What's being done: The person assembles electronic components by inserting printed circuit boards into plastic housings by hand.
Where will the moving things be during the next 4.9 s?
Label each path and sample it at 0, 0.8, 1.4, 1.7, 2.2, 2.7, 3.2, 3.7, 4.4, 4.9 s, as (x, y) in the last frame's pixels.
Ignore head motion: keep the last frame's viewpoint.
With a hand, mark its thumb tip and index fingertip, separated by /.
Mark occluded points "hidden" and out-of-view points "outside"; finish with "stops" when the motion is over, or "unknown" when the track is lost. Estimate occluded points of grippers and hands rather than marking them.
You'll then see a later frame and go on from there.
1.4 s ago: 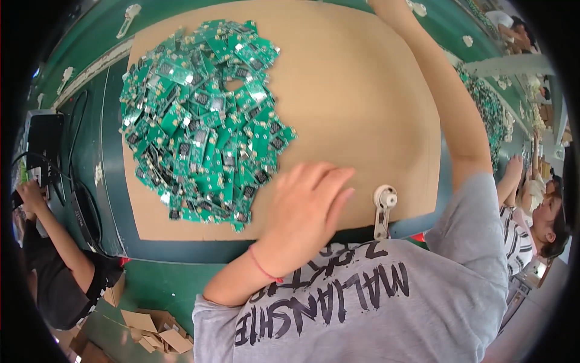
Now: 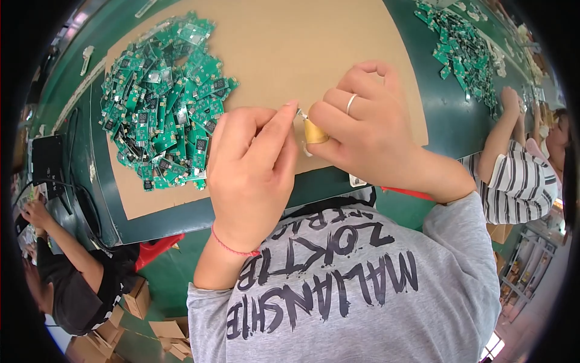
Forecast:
white plastic fan housing: (308, 150) (310, 150) (310, 151) (309, 151) (310, 151) (308, 150) (317, 147) (315, 150) (296, 121) (288, 113)
green circuit board: (298, 113) (289, 108) (292, 108) (294, 108) (291, 108) (286, 119) (285, 113) (286, 135) (334, 143) (304, 142)
left hand: (282, 133)/(294, 105) (275, 133)/(281, 107) (279, 136)/(281, 106) (271, 136)/(278, 108) (272, 136)/(275, 111) (277, 136)/(278, 109) (273, 127)/(270, 92) (291, 125)/(313, 126) (285, 122)/(263, 77) (281, 115)/(254, 72)
right hand: (317, 130)/(327, 121) (316, 131)/(321, 117) (308, 132)/(313, 118) (304, 131)/(313, 117) (304, 134)/(312, 116) (298, 133)/(308, 116) (305, 117)/(298, 105) (308, 131)/(303, 119) (320, 127)/(309, 122) (306, 129)/(305, 112)

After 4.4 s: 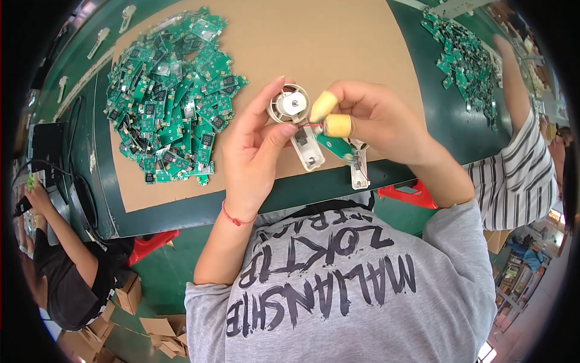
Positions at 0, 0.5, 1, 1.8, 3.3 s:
white plastic fan housing: (298, 123) (291, 115) (285, 108) outside hidden
green circuit board: (336, 146) (307, 144) (297, 132) (173, 6) hidden
white plastic fan housing: hidden hidden hidden outside (307, 125)
left hand: (293, 122)/(273, 77) (290, 114)/(266, 71) (278, 109)/(254, 69) (249, 111)/(223, 73) (215, 81)/(223, 68)
right hand: (327, 129)/(316, 123) (312, 130)/(313, 113) (297, 127)/(299, 113) outside (306, 112)/(301, 112)

